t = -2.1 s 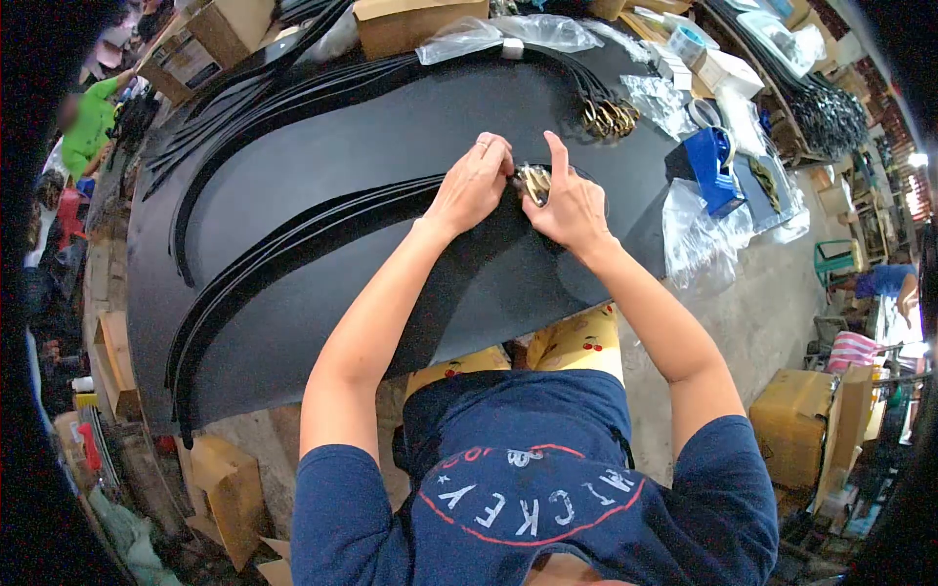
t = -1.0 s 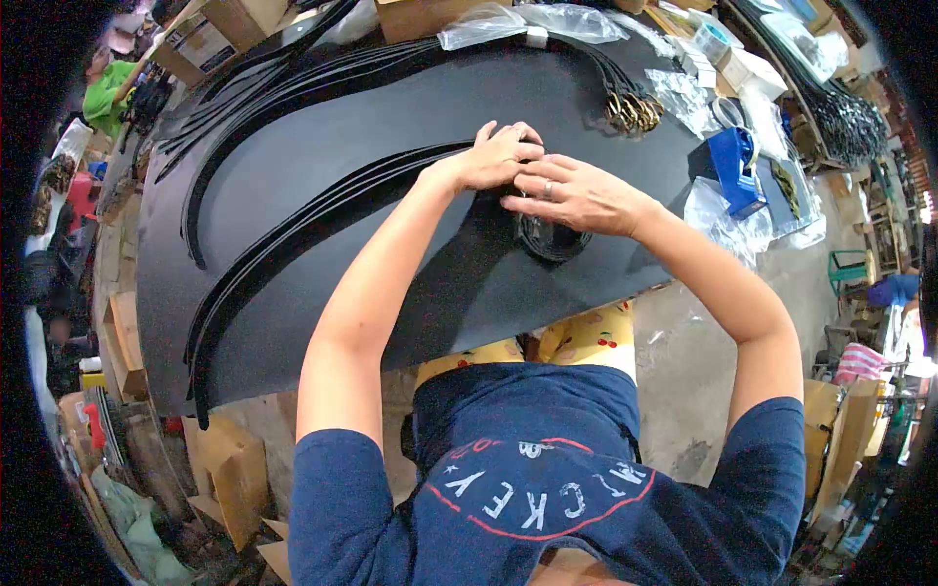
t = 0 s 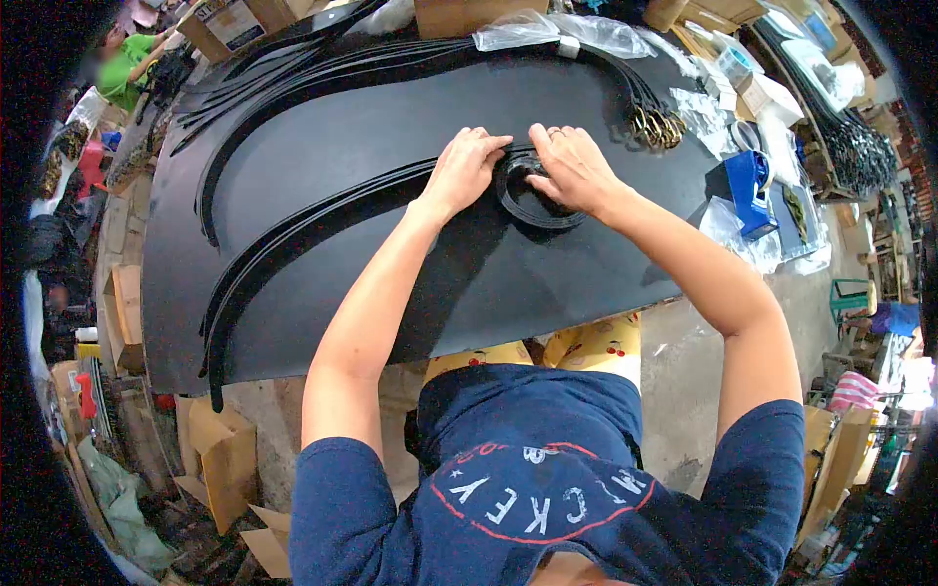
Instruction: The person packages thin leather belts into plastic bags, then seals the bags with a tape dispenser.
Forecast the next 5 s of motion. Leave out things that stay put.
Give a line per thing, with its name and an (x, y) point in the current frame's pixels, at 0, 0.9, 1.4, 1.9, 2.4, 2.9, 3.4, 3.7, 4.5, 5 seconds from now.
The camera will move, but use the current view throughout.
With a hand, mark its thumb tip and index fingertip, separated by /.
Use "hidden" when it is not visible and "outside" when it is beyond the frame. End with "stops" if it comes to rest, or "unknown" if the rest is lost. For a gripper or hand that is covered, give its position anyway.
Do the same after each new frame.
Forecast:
bundle of black belts with metal buckles: (506, 183) (544, 203) (563, 187) (559, 208) (560, 194) (576, 193) (571, 204) (562, 203) (562, 210) (559, 211)
left hand: (497, 152)/(508, 139) (511, 169)/(509, 127) (530, 170)/(504, 165) (543, 168)/(547, 150) (556, 163)/(515, 154) (577, 186)/(514, 148) (561, 190)/(598, 121) (553, 192)/(588, 121) unknown
right hand: (534, 179)/(540, 143) (529, 171)/(515, 114) (572, 154)/(597, 127) (566, 171)/(557, 132) (587, 169)/(607, 139) (604, 172)/(627, 152) (609, 199)/(645, 157) (585, 191)/(606, 132) (564, 199)/(564, 113) (554, 201)/(563, 110)

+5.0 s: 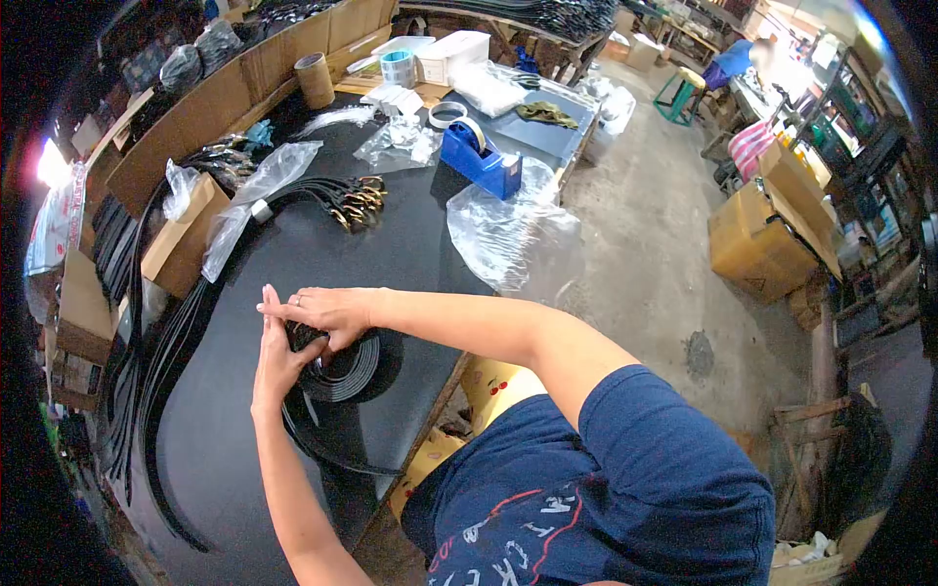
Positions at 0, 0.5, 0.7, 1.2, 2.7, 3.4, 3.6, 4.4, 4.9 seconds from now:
bundle of black belts with metal buckles: (334, 360) (332, 360) (332, 361) (331, 360) (345, 383) (357, 388) (374, 396) (378, 394) (356, 384)
clear plastic bag: (510, 234) (510, 234) (510, 234) (510, 234) (510, 234) (510, 234) (510, 234) (512, 242) (451, 236)
left hand: (320, 343)/(272, 287) (324, 364)/(273, 350) (317, 371)/(271, 361) (308, 356)/(270, 298) (304, 365)/(260, 311) (393, 262)/(365, 253) (486, 242)/(442, 278) (421, 148)/(437, 160) (324, 189)/(347, 198)
right hand: (327, 355)/(260, 305) (330, 356)/(264, 302) (328, 355)/(265, 301) (343, 368)/(314, 274) (328, 354)/(314, 321) (310, 368)/(287, 347) (315, 381)/(293, 352) (306, 366)/(289, 348) (318, 356)/(305, 353)

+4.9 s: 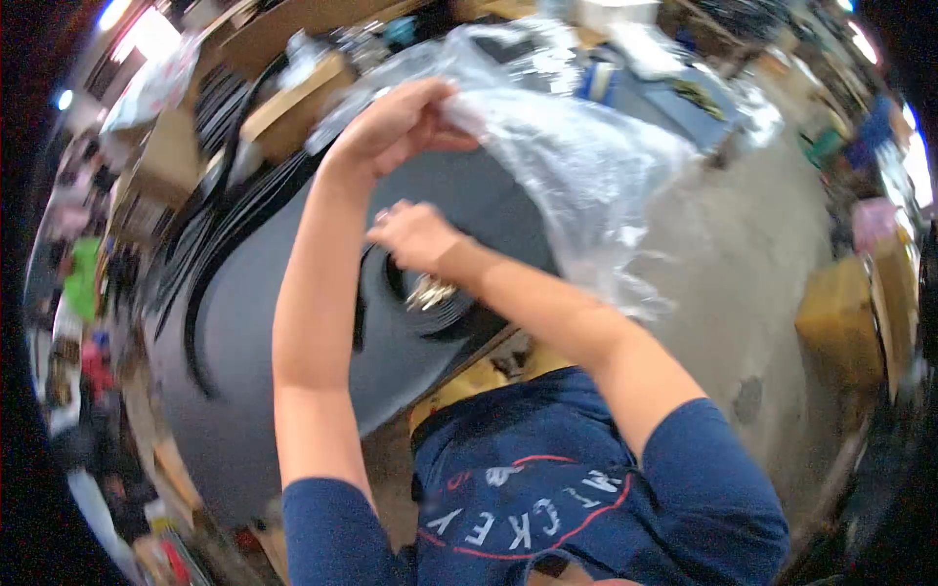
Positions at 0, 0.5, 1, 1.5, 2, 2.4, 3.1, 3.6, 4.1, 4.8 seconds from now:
bundle of black belts with metal buckles: (425, 289) (431, 282) (428, 287) (453, 278) (353, 348) (335, 345) (364, 346) (379, 335) (370, 284) (365, 257)
clear plastic bag: (575, 173) (377, 152) (303, 259) (275, 259) (254, 283) (250, 316) (306, 324) (310, 324) (363, 330) (401, 334)
left hand: (455, 85)/(476, 101) (227, 245)/(229, 238) (205, 301)/(194, 303) (319, 309)/(303, 282) (268, 319)/(255, 305) (256, 376)/(252, 360) (422, 268)/(395, 253) (446, 233)/(429, 228) (518, 411)/(473, 344) (407, 464)/(406, 447)
right hand: (398, 250)/(385, 243) (407, 257)/(389, 238) (411, 258)/(374, 245) (444, 239)/(392, 228) (335, 312)/(280, 320) (311, 313)/(280, 306) (318, 293)/(296, 279) (338, 281)/(313, 270) (344, 258)/(308, 243) (341, 214)/(314, 200)

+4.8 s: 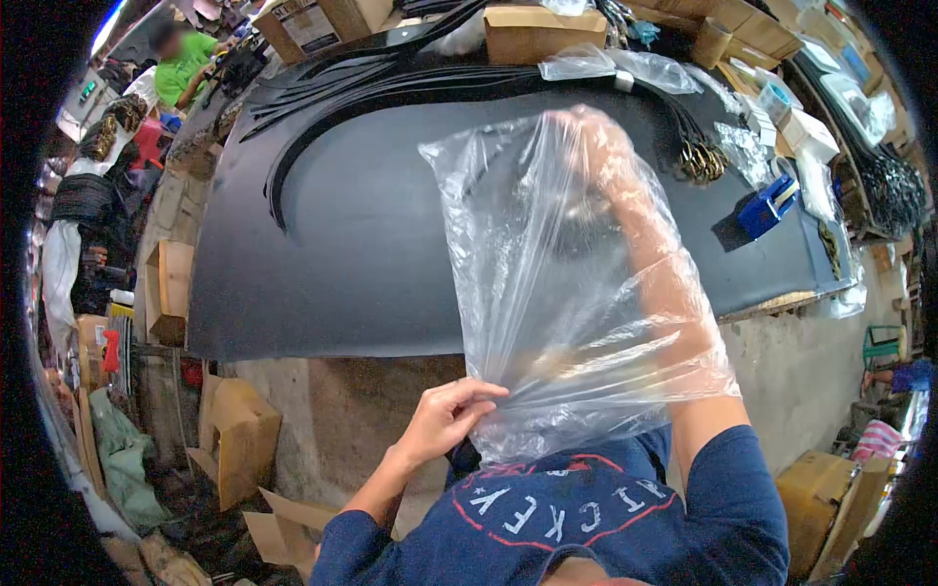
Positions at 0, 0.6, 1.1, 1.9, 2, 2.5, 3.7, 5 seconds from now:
bundle of black belts with metal buckles: (564, 198) (565, 213) (574, 214) (573, 207) (570, 208) (579, 209) (587, 202) (584, 196)
clear plastic bag: (572, 286) (585, 291) (588, 286) (583, 271) (591, 273) (604, 276) (615, 275) (633, 235)
left hand: (494, 408)/(507, 392) (454, 204)/(452, 184) (479, 201)/(474, 196) (498, 127)/(505, 115) (529, 142)/(532, 125) (552, 179)/(545, 140) stops
right hand: (569, 148)/(551, 118) (557, 179)/(530, 156) (567, 175)/(553, 140) (565, 163)/(552, 149) (566, 163)/(555, 150) (565, 165)/(562, 155) (616, 147)/(643, 140) (692, 225)/(731, 200)

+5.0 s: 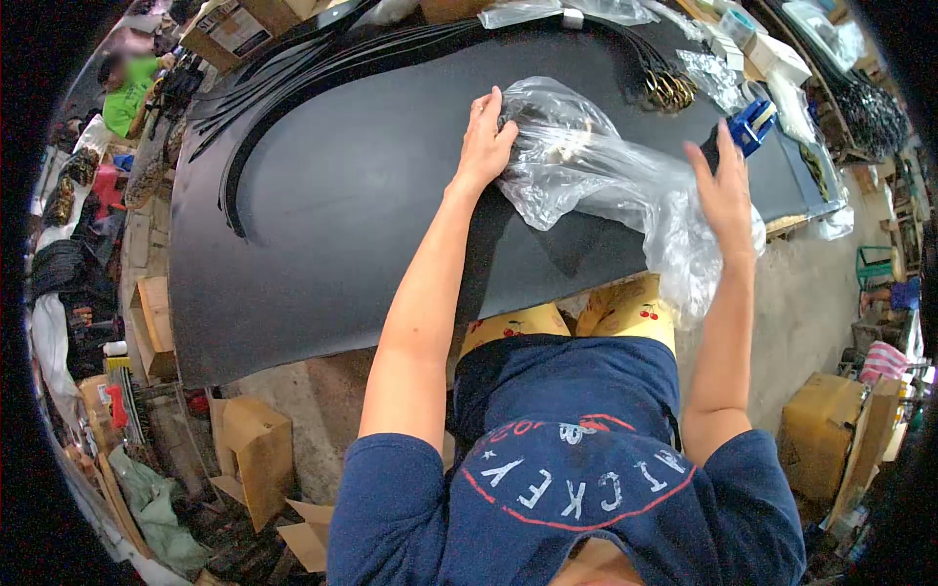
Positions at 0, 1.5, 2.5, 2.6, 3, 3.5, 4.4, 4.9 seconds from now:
bundle of black belts with metal buckles: (550, 139) (548, 133) (536, 149) (543, 152) (556, 173) (546, 262) (594, 405) (612, 187)
clear plastic bag: (608, 173) (584, 158) (602, 162) (600, 166) (607, 141) (573, 215) (624, 380) (637, 166)
left hand: (511, 122)/(493, 88) (529, 120)/(489, 84) (581, 176)/(600, 153) (580, 174)/(601, 158) (567, 125)/(590, 123) (620, 145)/(614, 158) (668, 359)/(653, 323) (632, 118)/(630, 115)
right hand: (670, 155)/(708, 126) (577, 180)/(596, 160) (598, 178)/(596, 161) (599, 181)/(598, 168) (692, 166)/(685, 154) (790, 118)/(746, 33) (722, 304)/(713, 297) (790, 194)/(787, 237)

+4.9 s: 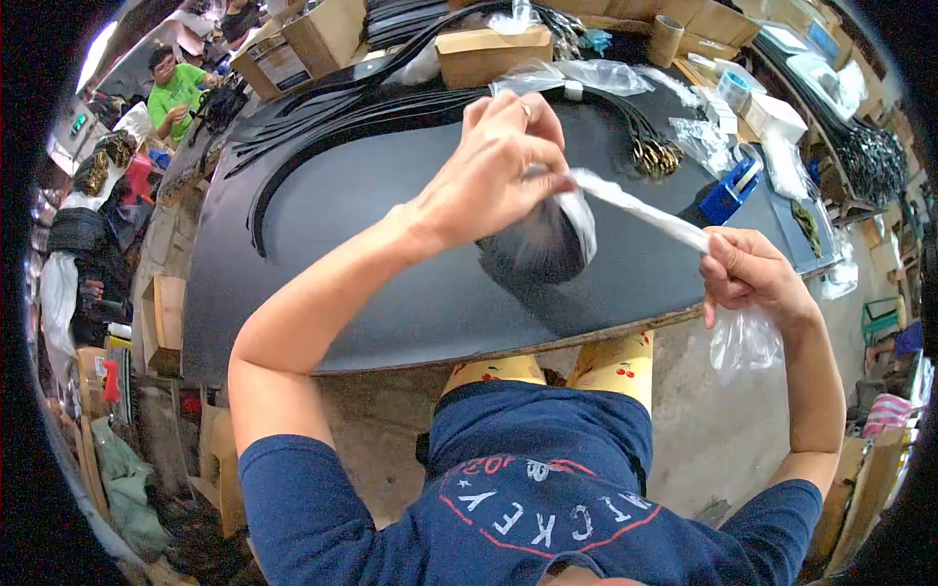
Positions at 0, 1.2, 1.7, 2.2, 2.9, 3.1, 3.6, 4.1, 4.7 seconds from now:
bundle of black belts with metal buckles: (542, 237) hidden (557, 210) (639, 322) (582, 230) (576, 220) (546, 233) (548, 263) (540, 260)
clear plastic bag: (564, 220) (691, 121) (583, 188) (646, 295) (596, 207) (592, 198) (561, 205) (595, 162) (554, 155)
left hand: (564, 180)/(562, 178) (693, 77)/(684, 64) (654, 141)/(648, 133) (668, 184)/(673, 176) (588, 164)/(594, 149) (580, 146)/(578, 140) (566, 157)/(558, 157) (567, 178)/(564, 184) (517, 187)/(515, 185)
right hand: (715, 234)/(720, 277) (698, 217)/(691, 243) (745, 205)/(731, 223) (654, 188)/(631, 187) (674, 126)/(644, 123) (657, 137)/(633, 123) (577, 180)/(584, 165) (566, 200)/(573, 186) (534, 196)/(541, 194)

